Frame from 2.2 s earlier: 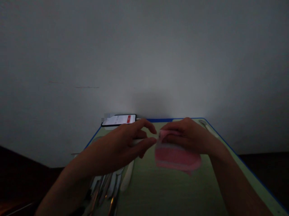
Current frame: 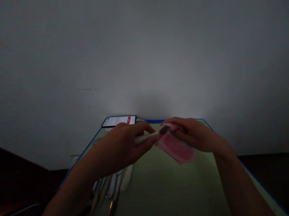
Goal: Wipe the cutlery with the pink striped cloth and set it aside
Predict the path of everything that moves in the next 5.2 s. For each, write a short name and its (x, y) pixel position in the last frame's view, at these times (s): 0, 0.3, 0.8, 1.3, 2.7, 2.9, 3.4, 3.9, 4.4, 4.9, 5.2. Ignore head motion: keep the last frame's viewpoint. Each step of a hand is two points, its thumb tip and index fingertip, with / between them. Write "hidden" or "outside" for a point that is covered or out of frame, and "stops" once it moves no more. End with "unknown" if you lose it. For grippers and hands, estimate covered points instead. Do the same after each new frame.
pink striped cloth: (175, 145) (169, 153) (175, 146) (173, 156) (180, 158) (179, 158) (176, 129) (168, 124) (177, 152) (176, 124) (170, 121)
white-handled fork: (153, 136) (150, 142) (153, 134) (153, 145) (154, 144) (154, 144) (160, 136) (159, 136) (153, 135) (158, 129) (161, 141)
left hand: (157, 140)/(154, 137) (153, 142)/(148, 144) (156, 139)/(149, 144) (152, 148)/(144, 155) (151, 146)/(140, 153) (151, 145)/(140, 153) (157, 143)/(149, 159) (161, 143)/(153, 158) (148, 130)/(144, 137) (150, 139)/(149, 143) (158, 153)/(152, 161)
right hand: (173, 134)/(163, 130) (163, 139)/(160, 139) (168, 129)/(162, 130) (165, 144)/(158, 141) (167, 145)/(170, 147) (166, 144)/(171, 148) (176, 114)/(177, 121) (177, 111)/(169, 120) (170, 143)/(165, 143) (177, 112)/(174, 112) (180, 110)/(170, 122)

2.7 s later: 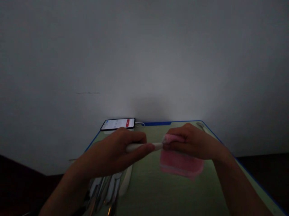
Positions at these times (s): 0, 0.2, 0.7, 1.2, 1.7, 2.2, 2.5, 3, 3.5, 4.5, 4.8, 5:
pink striped cloth: (180, 160) (179, 160) (176, 131) (168, 126) (176, 155) (175, 126) (169, 124) hidden hidden (151, 159) (151, 162) (162, 160)
white-handled fork: (154, 146) (153, 147) (159, 139) (159, 139) (152, 138) (157, 132) (161, 143) (165, 128) (164, 136) (156, 137) (153, 137) (151, 137)
left hand: (151, 149)/(140, 156) (151, 148)/(139, 156) (157, 146)/(148, 163) (161, 145)/(153, 161) (148, 133)/(144, 140) (150, 141)/(149, 145) (158, 156)/(152, 164) (152, 141)/(152, 151) (162, 150)/(156, 159) (146, 137)/(145, 136) (146, 138)/(143, 143) (144, 135)/(139, 140)
right hand: (166, 148)/(169, 150) (166, 147)/(171, 150) (175, 117)/(177, 123) (176, 113)/(169, 122) (169, 146)/(165, 146) (176, 114)/(173, 115) (179, 112)/(170, 124) unknown

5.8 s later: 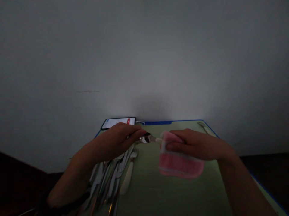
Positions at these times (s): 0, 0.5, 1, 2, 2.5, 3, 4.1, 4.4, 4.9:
pink striped cloth: (179, 159) (173, 163) (180, 160) (180, 163) (175, 165) (179, 162) (179, 166) (181, 165) (177, 162)
white-handled fork: (158, 140) (159, 142) (160, 143) (161, 145) (160, 143) (158, 141) (160, 150) (161, 150) (159, 145)
left hand: (146, 134)/(144, 143) (158, 141)/(148, 150) (147, 136)/(144, 145) (150, 138)/(146, 147) (159, 143)/(151, 152) (143, 134)/(144, 139) (160, 161)/(158, 148) (161, 162)/(158, 149) (159, 157)/(157, 144)

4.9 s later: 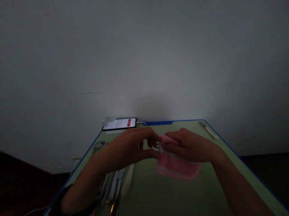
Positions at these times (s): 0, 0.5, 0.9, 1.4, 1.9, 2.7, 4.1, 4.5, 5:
pink striped cloth: (177, 163) (176, 164) (175, 160) (169, 157) (166, 154) (169, 159) (175, 166) (175, 162) (174, 168)
white-handled fork: (159, 145) (161, 147) (157, 144) (157, 138) hidden hidden hidden (157, 143) (158, 143)
left hand: (158, 157)/(157, 145) (158, 155)/(159, 144) (157, 153)/(157, 143) (156, 146)/(156, 135) (158, 138)/(153, 145) (161, 142)/(154, 151) (158, 147)/(159, 149) (149, 140)/(148, 141) (153, 147)/(145, 152)
right hand: (165, 148)/(171, 151) (169, 147)/(171, 150) (165, 145)/(170, 149) (165, 141)/(168, 145) (159, 141)/(164, 144) (160, 146)/(165, 150) (163, 150)/(166, 156) (163, 150)/(163, 153) (162, 157)/(169, 158)

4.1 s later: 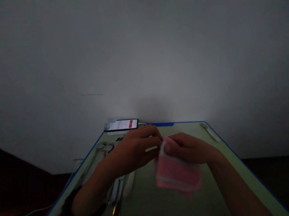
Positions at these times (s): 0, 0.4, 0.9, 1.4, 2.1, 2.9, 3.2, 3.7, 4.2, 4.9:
pink striped cloth: (177, 169) (177, 165) (175, 170) (175, 167) (172, 166) (170, 164) (177, 160) (171, 163) (178, 157) (175, 166)
white-handled fork: hidden (158, 145) (159, 145) (159, 144) (157, 146) (157, 145) (161, 147) (155, 147) (160, 147) (157, 151)
left hand: (160, 149)/(160, 151) (151, 142)/(149, 143) (154, 149)/(147, 154) (158, 150)/(148, 157) (156, 151)/(146, 156) (157, 149)/(151, 153) (152, 148)/(146, 153) (156, 154)/(147, 159) (148, 151)/(139, 157) (157, 156)/(145, 161)
right hand: (164, 152)/(168, 158) (164, 152)/(164, 156) (163, 159)/(170, 160) (163, 157)/(168, 159) (162, 157)/(165, 157) (163, 155)/(166, 157) (169, 152)/(171, 153) (160, 153)/(167, 155) (169, 153)/(172, 152) (165, 158)/(170, 158)

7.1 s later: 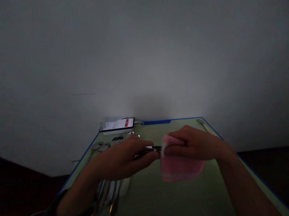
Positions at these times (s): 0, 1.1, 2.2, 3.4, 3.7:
pink striped cloth: (180, 161) (176, 160) (172, 141) (171, 163) (172, 161)
white-handled fork: (159, 149) (158, 147) (159, 140) (158, 144) (158, 145)
left hand: (158, 156)/(148, 162) (152, 146)/(150, 145) (149, 140)/(148, 150) (158, 146)/(149, 155) (154, 144)/(145, 154)
right hand: (167, 156)/(177, 154) (165, 151)/(174, 153) (167, 147)/(163, 140) (163, 152)/(165, 153) (164, 150)/(167, 154)

